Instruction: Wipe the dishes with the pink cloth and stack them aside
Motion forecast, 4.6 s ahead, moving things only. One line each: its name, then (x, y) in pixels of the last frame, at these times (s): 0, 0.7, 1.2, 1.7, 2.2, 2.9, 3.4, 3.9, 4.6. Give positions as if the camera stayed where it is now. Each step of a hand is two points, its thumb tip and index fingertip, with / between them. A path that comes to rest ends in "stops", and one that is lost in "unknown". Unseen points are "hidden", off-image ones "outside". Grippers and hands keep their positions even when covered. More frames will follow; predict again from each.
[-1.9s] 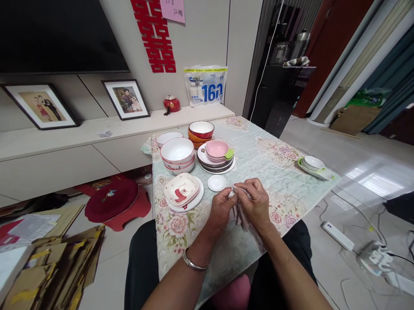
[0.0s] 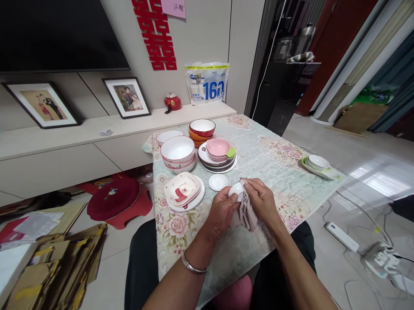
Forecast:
small white dish: (236, 190) (236, 189) (237, 191) (232, 191) (231, 201) (233, 195) (228, 199) (232, 194) (230, 196)
pink cloth: (248, 213) (245, 212) (248, 216) (244, 219) (244, 219) (240, 219) (241, 229) (242, 228) (237, 220)
left hand: (241, 194)/(240, 190) (241, 195)/(240, 189) (236, 192)/(235, 186) (227, 185)/(234, 183) (229, 184)/(241, 189) (230, 189)/(243, 194) (224, 184)/(234, 193) (228, 186)/(238, 196) (227, 187)/(236, 195)
right hand: (245, 185)/(240, 181) (244, 185)/(240, 177) (246, 189)/(243, 185) (241, 196)/(234, 191) (238, 192)/(234, 190) (234, 193)/(233, 192) (232, 199)/(228, 201) (236, 201)/(233, 205) (234, 194)/(232, 195)

